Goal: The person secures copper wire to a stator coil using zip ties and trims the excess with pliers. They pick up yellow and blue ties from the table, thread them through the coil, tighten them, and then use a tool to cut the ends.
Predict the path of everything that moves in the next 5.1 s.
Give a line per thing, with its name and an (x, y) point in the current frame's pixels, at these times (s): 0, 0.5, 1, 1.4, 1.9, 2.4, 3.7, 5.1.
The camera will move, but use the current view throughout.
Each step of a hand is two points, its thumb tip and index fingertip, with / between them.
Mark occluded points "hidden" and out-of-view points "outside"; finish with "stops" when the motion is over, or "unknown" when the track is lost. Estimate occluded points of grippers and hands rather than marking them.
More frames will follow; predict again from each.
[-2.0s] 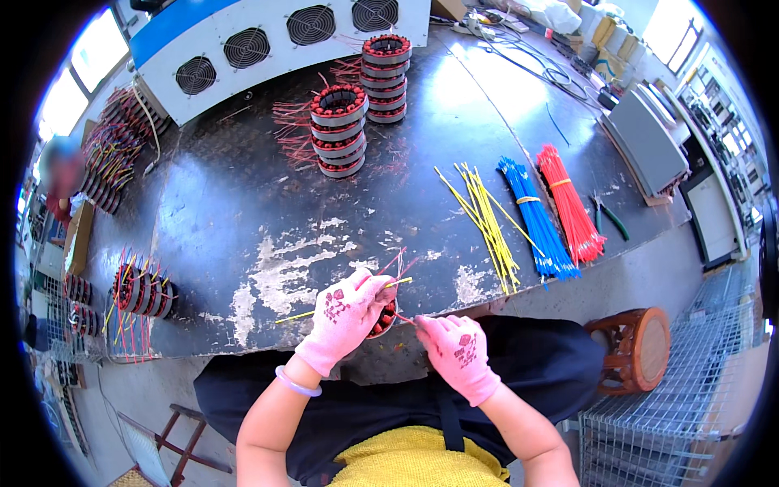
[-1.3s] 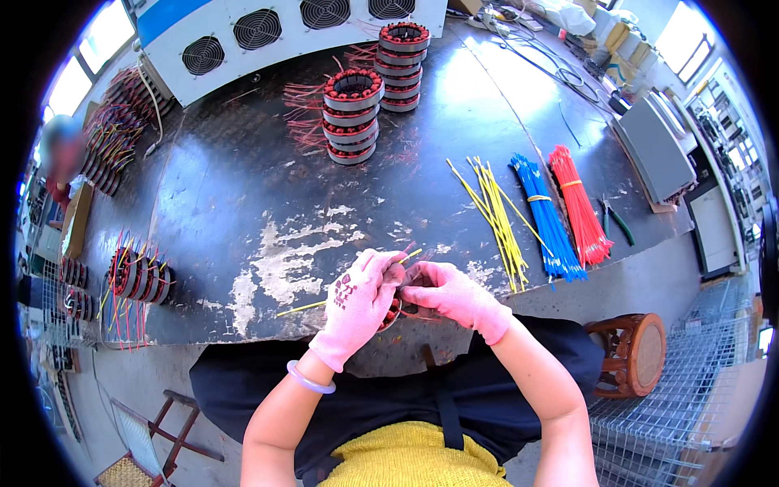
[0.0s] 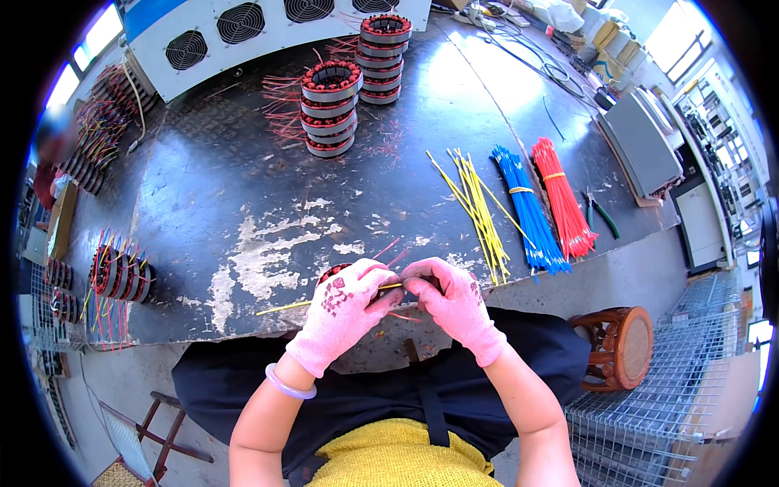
right hand: (411, 283)/(406, 274) (412, 290)/(405, 278) (416, 287)/(409, 279) (413, 283)/(409, 277) (414, 301)/(414, 268) (416, 297)/(418, 284) (413, 293)/(404, 302) (415, 304)/(415, 286)

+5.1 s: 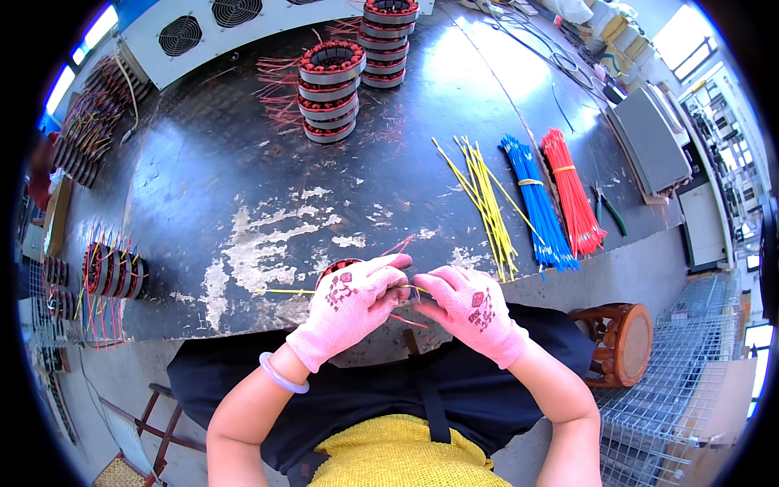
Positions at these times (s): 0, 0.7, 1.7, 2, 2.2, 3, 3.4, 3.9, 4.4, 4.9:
stator coil with red copper windings: (340, 270) (334, 267) (338, 266) (338, 267) (338, 268) (356, 298) (354, 295) (371, 290) hidden hidden
blue tie wire: hidden hidden hidden hidden hidden hidden (535, 220) (574, 272) (376, 246) (393, 264)
left hand: (398, 295)/(401, 287) (387, 288)/(391, 282) (395, 290)/(397, 284) (389, 292)/(397, 285) (396, 292)/(398, 283) (368, 276)/(371, 254) (363, 271)/(364, 245) (399, 290)/(384, 226) (381, 285)/(394, 263) (382, 278)/(392, 254)
right hand: (420, 300)/(420, 281) (462, 316)/(482, 317) (410, 289)/(414, 295) (423, 290)/(432, 274) (417, 297)/(406, 276) (444, 282)/(442, 258) (546, 262)/(553, 282) (589, 329)/(579, 348) (441, 252)/(432, 248) (448, 299)/(451, 286)

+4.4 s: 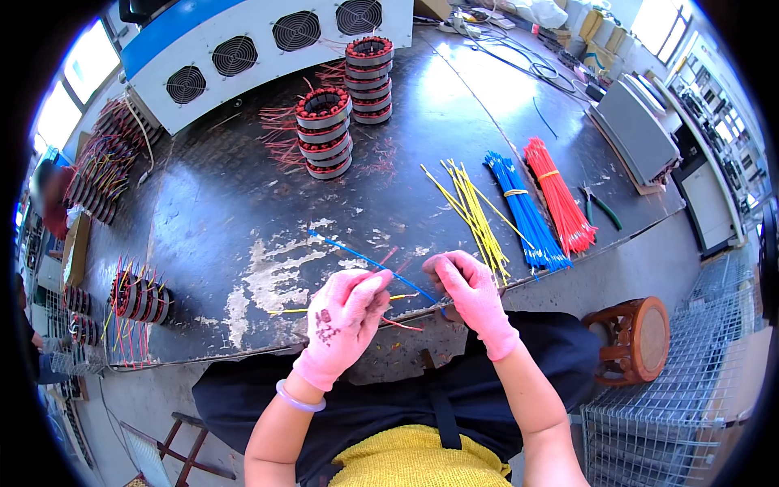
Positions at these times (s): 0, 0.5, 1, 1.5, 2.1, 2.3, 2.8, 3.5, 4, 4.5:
stator coil with red copper windings: hidden hidden hidden (374, 315) (370, 307) (369, 309) (373, 318) (355, 299) (343, 286) (345, 287)
blue tie wire: (375, 264) (393, 281) (286, 312) (329, 319) (327, 309) (328, 308) (330, 314) (322, 308) (333, 304) (332, 307)
left hand: (382, 298)/(389, 277) (383, 293)/(390, 271) (370, 307)/(388, 282) (370, 288)/(371, 274) (375, 284)/(377, 274) (375, 290)/(377, 275) (379, 295)/(377, 284) (389, 304)/(387, 292) (395, 306)/(398, 293) (396, 308)/(398, 294)
right hand: (434, 265)/(427, 263) (446, 308)/(448, 295) (440, 280)/(433, 270) (392, 288)/(392, 282) (458, 306)/(445, 290) (453, 319)/(445, 300) (400, 299)/(400, 290) (409, 296)/(405, 286) (407, 285)/(407, 280) (423, 304)/(402, 279)

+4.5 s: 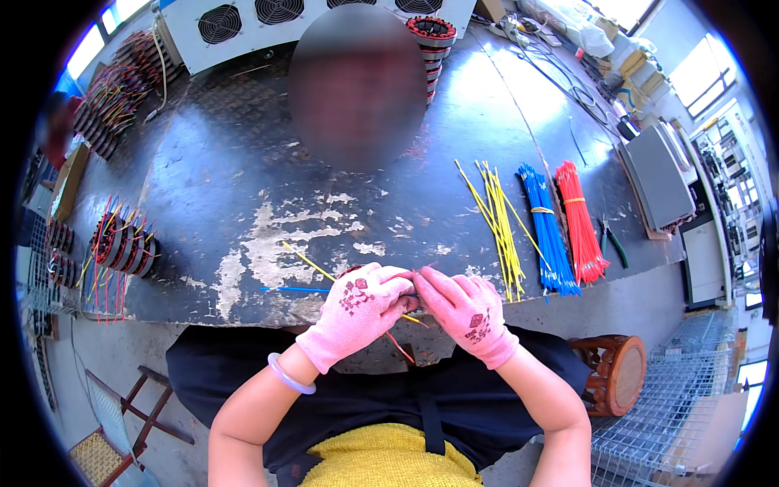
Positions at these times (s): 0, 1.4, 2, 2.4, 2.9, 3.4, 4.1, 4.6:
right hand: (432, 305)/(418, 276) (422, 313)/(421, 308) (422, 292)/(423, 301) (428, 298)/(419, 312) (422, 300)/(424, 304) (425, 303)/(419, 313) (430, 308)/(437, 299) (433, 314)/(410, 298)

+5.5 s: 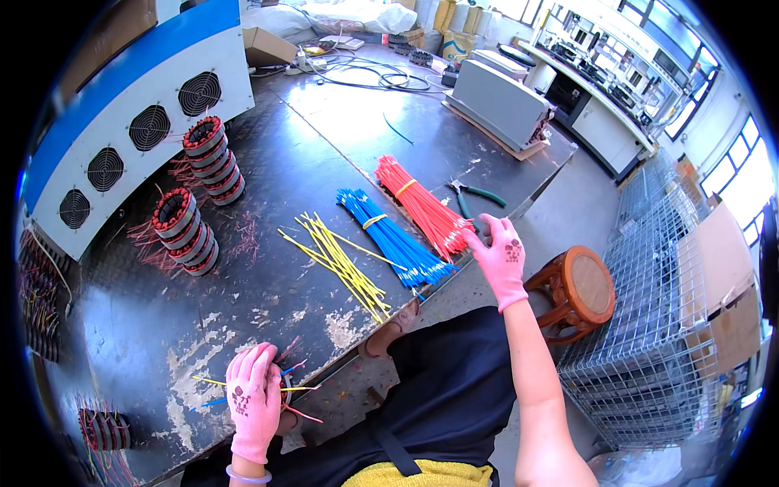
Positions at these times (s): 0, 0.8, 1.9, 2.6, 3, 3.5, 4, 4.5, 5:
stator coil with red copper windings: (279, 387) (281, 388) hidden (282, 387) (279, 393) (280, 392) (262, 386) (245, 380) (246, 375)
red tie wire: hidden (422, 222) (336, 318) (253, 399) (246, 397) (237, 400) (242, 402) (252, 398) (251, 397)
left hand: (272, 371)/(271, 351) (275, 371)/(271, 351) (323, 374)/(300, 346) (266, 361)/(258, 340) (270, 367)/(267, 357) (280, 371)/(276, 362) (282, 371)/(279, 359) (294, 371)/(288, 363) (295, 371)/(290, 364)
right hand: (468, 231)/(482, 228) (457, 256)/(460, 265) (411, 365)/(404, 353) (290, 356)/(287, 349) (300, 362)/(297, 354) (295, 359)/(288, 350) (293, 355)/(287, 349) (298, 350)/(295, 332) (309, 367)/(304, 361)

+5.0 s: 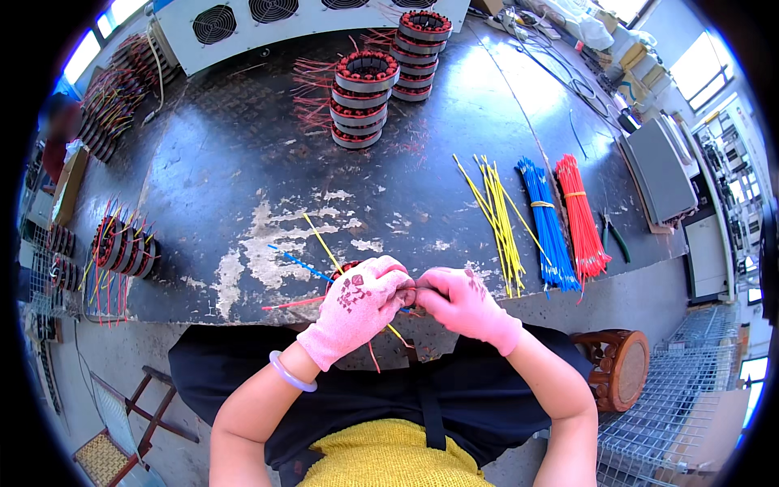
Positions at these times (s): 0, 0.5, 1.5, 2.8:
stator coil with red copper windings: (348, 273) (348, 275) (351, 274) (369, 290)
red tie wire: (336, 297) (336, 298) (340, 297) (353, 306)
left hand: (405, 297)/(404, 287) (403, 300)/(404, 290) (401, 302)/(409, 294) (412, 323)/(421, 315)
right hand: (418, 300)/(414, 291) (418, 292)/(420, 283) (421, 289)/(421, 303) (440, 319)/(440, 327)

